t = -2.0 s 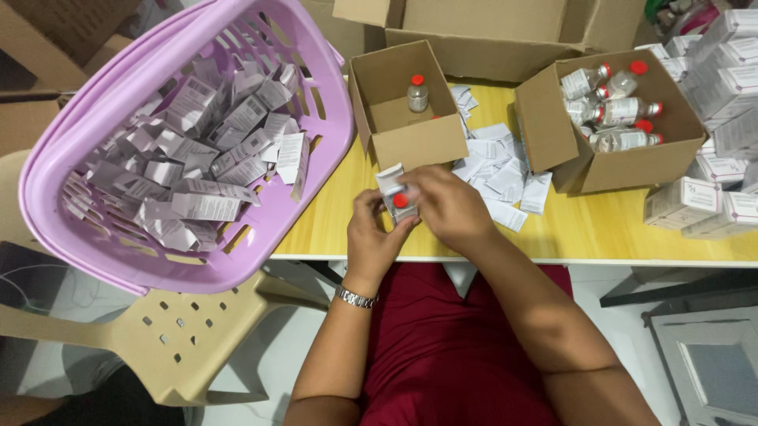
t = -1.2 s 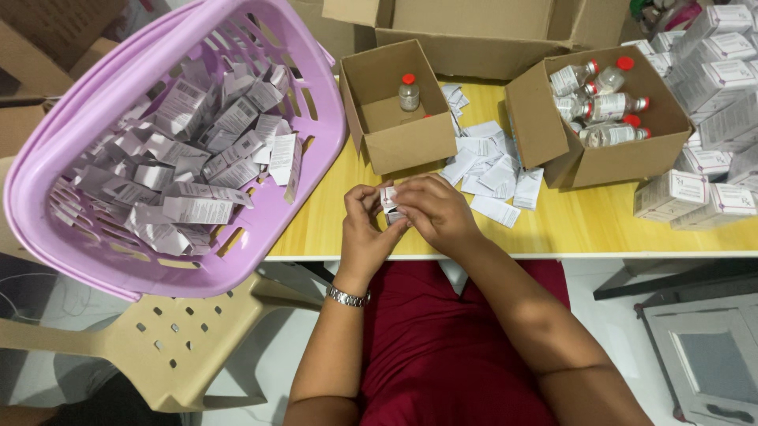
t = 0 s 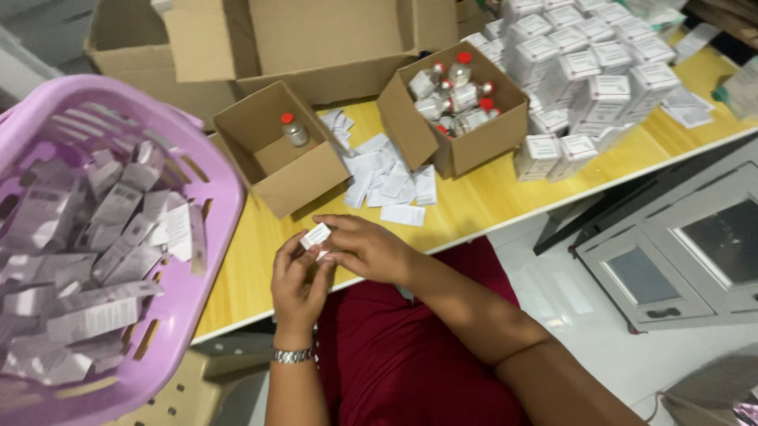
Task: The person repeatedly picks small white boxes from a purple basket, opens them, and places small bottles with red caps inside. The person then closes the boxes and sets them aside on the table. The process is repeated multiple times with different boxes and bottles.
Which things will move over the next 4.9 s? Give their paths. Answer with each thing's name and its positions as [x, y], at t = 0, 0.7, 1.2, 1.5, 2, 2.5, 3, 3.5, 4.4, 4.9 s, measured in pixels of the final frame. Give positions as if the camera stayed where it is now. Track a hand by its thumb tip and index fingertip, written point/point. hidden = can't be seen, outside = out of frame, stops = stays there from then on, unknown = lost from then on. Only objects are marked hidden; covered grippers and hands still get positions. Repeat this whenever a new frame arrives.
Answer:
small white printed carton: [316, 241] [724, 144] [626, 154] [569, 187] stops
small red-capped glass bottle: [294, 130] [294, 130] [294, 130] [294, 130] [294, 130] [281, 137] [265, 145] [284, 138] hidden hidden
left hand: [331, 259]/[318, 247] [358, 272]/[333, 247] [352, 272]/[342, 261] [344, 264]/[335, 256] [290, 214]/[278, 193] [285, 218]/[288, 194] [297, 217]/[292, 206] [291, 216]/[287, 203] [204, 250]/[144, 240] [201, 250]/[173, 229]
right hand: [328, 261]/[320, 246] [717, 146]/outside [617, 157]/[678, 137] [606, 170]/[615, 178] [310, 188]/[306, 176] [281, 154]/[264, 141] [279, 159]/[268, 137] [282, 143]/[280, 125] [299, 216]/[303, 212] [296, 219]/[296, 216]

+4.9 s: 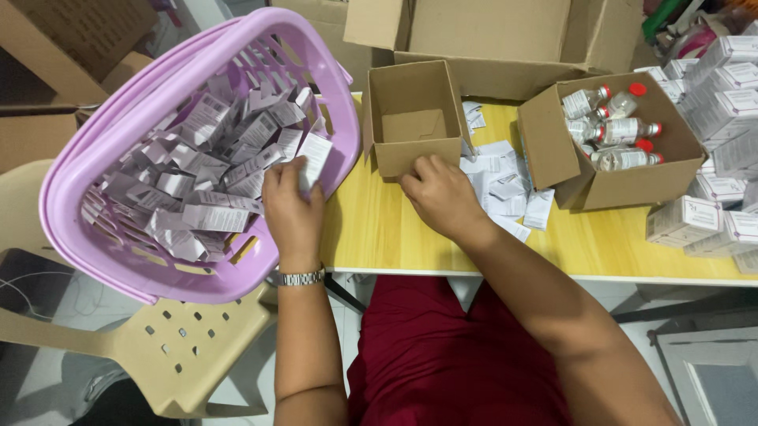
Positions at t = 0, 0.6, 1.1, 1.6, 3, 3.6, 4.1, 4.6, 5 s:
small white printed carton: [311, 161] [388, 202] [392, 179] [401, 179] [390, 195] [383, 204] [382, 204] [371, 198] [367, 190]
left hand: [317, 187]/[302, 160] [411, 215]/[381, 185] [386, 213]/[345, 175] [392, 226]/[384, 207] [362, 228]/[369, 202] [384, 220]/[372, 200] [379, 223]/[379, 213] [365, 221]/[356, 193] [365, 223]/[347, 188]
right hand: [408, 188]/[410, 185] [402, 223]/[383, 176] [402, 198]/[407, 164] [423, 180]/[414, 150] [403, 200]/[406, 168] [395, 229]/[382, 205] [394, 232]/[388, 201] [393, 226]/[382, 202] [393, 214]/[382, 198]

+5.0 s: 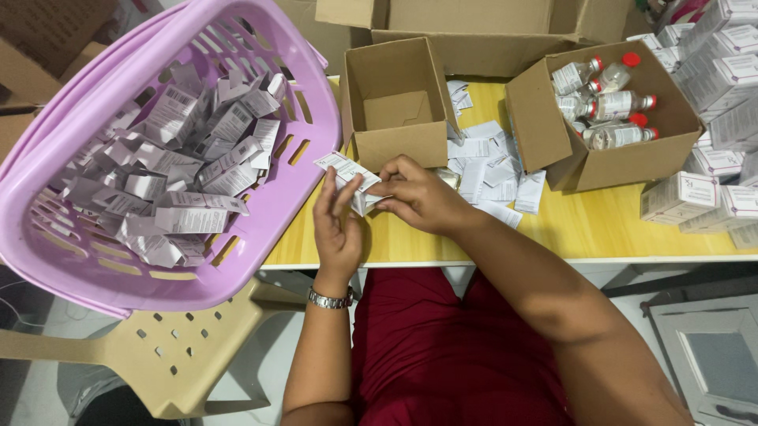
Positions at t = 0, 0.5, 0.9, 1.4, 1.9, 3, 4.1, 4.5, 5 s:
small white printed carton: [352, 182] [339, 197] [331, 193] [336, 188] [337, 190] [370, 213] [356, 201] [336, 194] [336, 188]
small red-capped glass bottle: [445, 179] [445, 179] [445, 179] [445, 179] [445, 179] [445, 179] [445, 179] [437, 184] [429, 189]
left hand: [352, 217]/[330, 182] [336, 200]/[303, 174] [334, 200]/[296, 169] [348, 199]/[318, 176] [358, 206]/[312, 178] [379, 219]/[354, 215] [363, 213]/[317, 171] [349, 200]/[289, 176] [349, 208]/[323, 171]
right hand: [379, 206]/[367, 191] [379, 220]/[358, 218] [375, 241]/[363, 221] [375, 234]/[367, 218] [374, 228]/[374, 211] [383, 245]/[377, 187] [377, 234]/[374, 197] [390, 199]/[391, 176] [440, 198]/[421, 178]

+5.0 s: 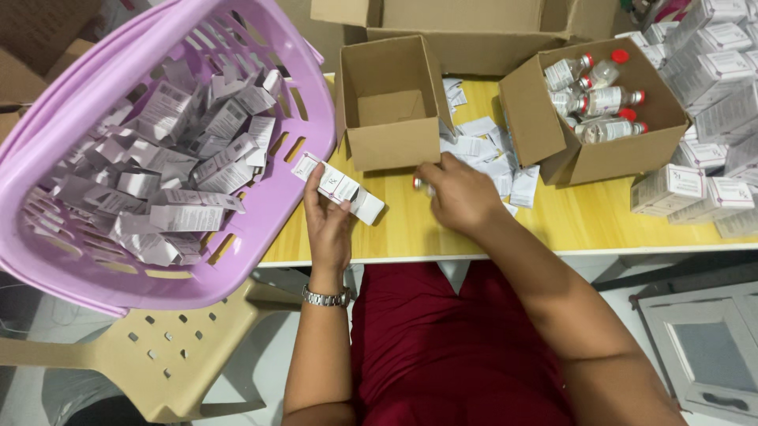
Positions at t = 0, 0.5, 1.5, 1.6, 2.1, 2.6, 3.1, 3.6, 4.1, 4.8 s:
small white printed carton: [333, 186] [353, 191] [356, 190] [357, 189] [358, 185] [401, 210] [397, 213] [398, 217] [396, 211] [397, 206]
small red-capped glass bottle: [426, 186] [442, 198] [395, 216] [397, 217] [407, 222] [400, 172] [400, 197] [406, 196] [396, 200] [395, 213]
left hand: [346, 206]/[320, 169] [369, 210]/[302, 169] [362, 208]/[340, 170] [364, 208]/[341, 168] [383, 214]/[337, 167] [405, 230]/[392, 193] [414, 230]/[384, 206] [418, 228]/[386, 208] [410, 220]/[382, 188] [416, 217]/[382, 204]
right hand: [437, 195]/[418, 176] [420, 209]/[424, 189] [381, 223]/[377, 216] [384, 222]/[380, 216] [387, 223]/[392, 213] [401, 185]/[397, 154] [394, 211]/[397, 178] [394, 213]/[406, 181] [387, 214]/[398, 177] [449, 194]/[460, 186]

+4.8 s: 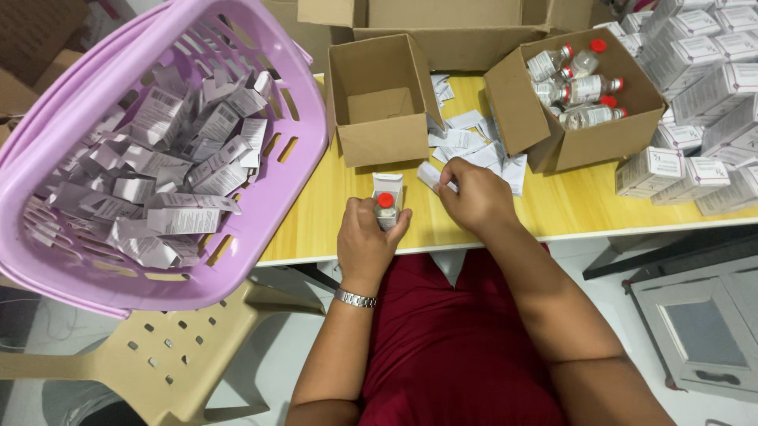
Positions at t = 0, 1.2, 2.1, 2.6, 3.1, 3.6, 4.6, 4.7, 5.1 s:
folded white paper leaflet: [434, 179] [384, 190] [387, 187] hidden hidden hidden hidden hidden hidden
left hand: [407, 212]/[372, 199] [408, 216]/[365, 205] [407, 222]/[372, 202] [410, 217]/[372, 193] [408, 219]/[367, 193] [409, 219]/[367, 195] [410, 220]/[385, 184] stops
right hand: [439, 188]/[449, 179] [383, 179]/[377, 167] [397, 205]/[404, 196] [390, 193]/[389, 191] [391, 206]/[374, 181] [390, 208]/[383, 184] [401, 212]/[400, 197] [407, 215]/[410, 203] [397, 208]/[401, 191]

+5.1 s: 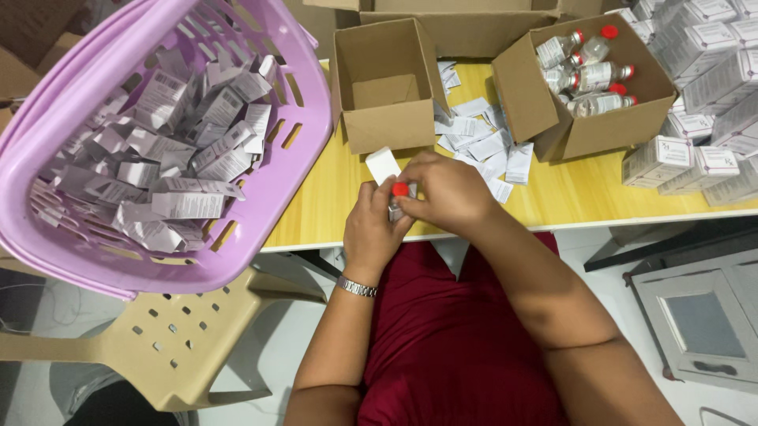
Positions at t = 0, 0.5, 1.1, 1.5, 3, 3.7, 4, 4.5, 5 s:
small white printed carton: [392, 195] [397, 196] [393, 202] [406, 190] outside hidden hidden hidden hidden
small white printed carton: [188, 205] [188, 205] [188, 205] [188, 205] [188, 205] [188, 205] [188, 205] [200, 193] [239, 184]
folded white paper leaflet: [469, 171] [469, 171] [469, 171] [469, 171] [469, 171] [470, 179] [420, 185] [418, 187] [426, 191]
left hand: [412, 213]/[391, 175] [422, 221]/[383, 188] [412, 214]/[373, 186] [409, 217]/[396, 186] [409, 218]/[370, 172] [408, 217]/[383, 182] [294, 198]/[279, 175] [235, 195]/[192, 174] [263, 208]/[221, 184]
right hand: [400, 199]/[404, 182] [399, 196]/[405, 173] [402, 210]/[391, 202] [403, 212]/[405, 201] outside [475, 172]/[465, 159] [432, 193]/[430, 191] [415, 208]/[422, 193] [595, 92]/[581, 55]

